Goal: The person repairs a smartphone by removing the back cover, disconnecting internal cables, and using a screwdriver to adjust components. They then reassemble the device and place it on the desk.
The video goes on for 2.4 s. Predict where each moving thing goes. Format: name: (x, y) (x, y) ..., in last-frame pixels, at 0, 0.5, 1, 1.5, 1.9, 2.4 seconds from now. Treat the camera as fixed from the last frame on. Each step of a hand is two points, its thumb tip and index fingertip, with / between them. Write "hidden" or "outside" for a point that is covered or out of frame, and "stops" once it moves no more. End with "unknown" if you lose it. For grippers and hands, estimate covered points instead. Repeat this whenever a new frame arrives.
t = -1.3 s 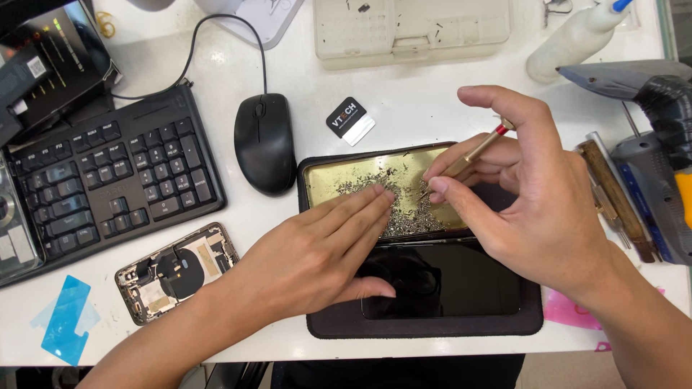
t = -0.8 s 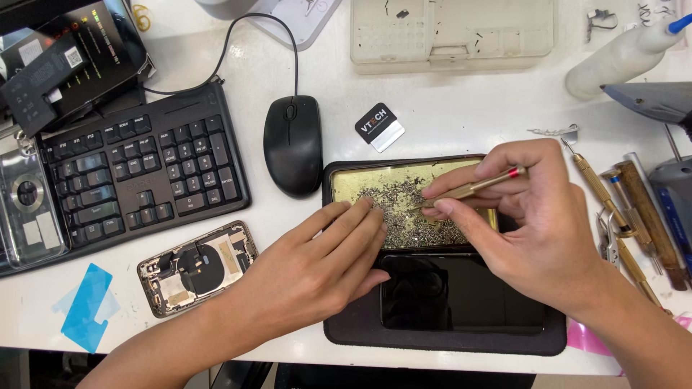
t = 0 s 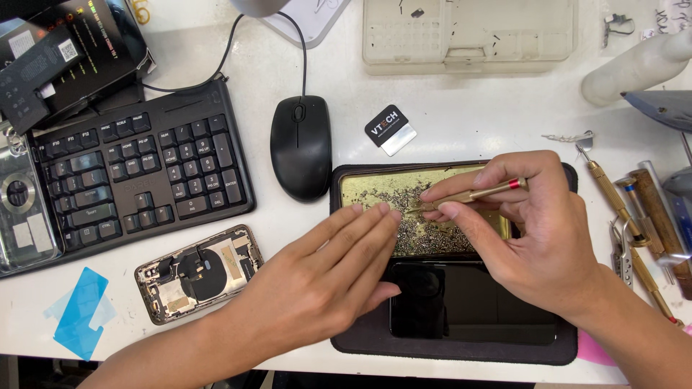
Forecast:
gold precision screwdriver with red band: (471, 196) (476, 193) (480, 194) (474, 197) (452, 199) (459, 195)
left hand: (389, 291)/(384, 230) (400, 300)/(379, 212) (405, 297)/(398, 214) (395, 298)/(375, 215) (396, 292)/(377, 211) (381, 245)/(380, 211)
right hand: (455, 204)/(482, 177) (460, 201)/(488, 173) (465, 201)/(496, 176) (458, 203)/(485, 176) (440, 206)/(469, 184) (448, 200)/(474, 176)

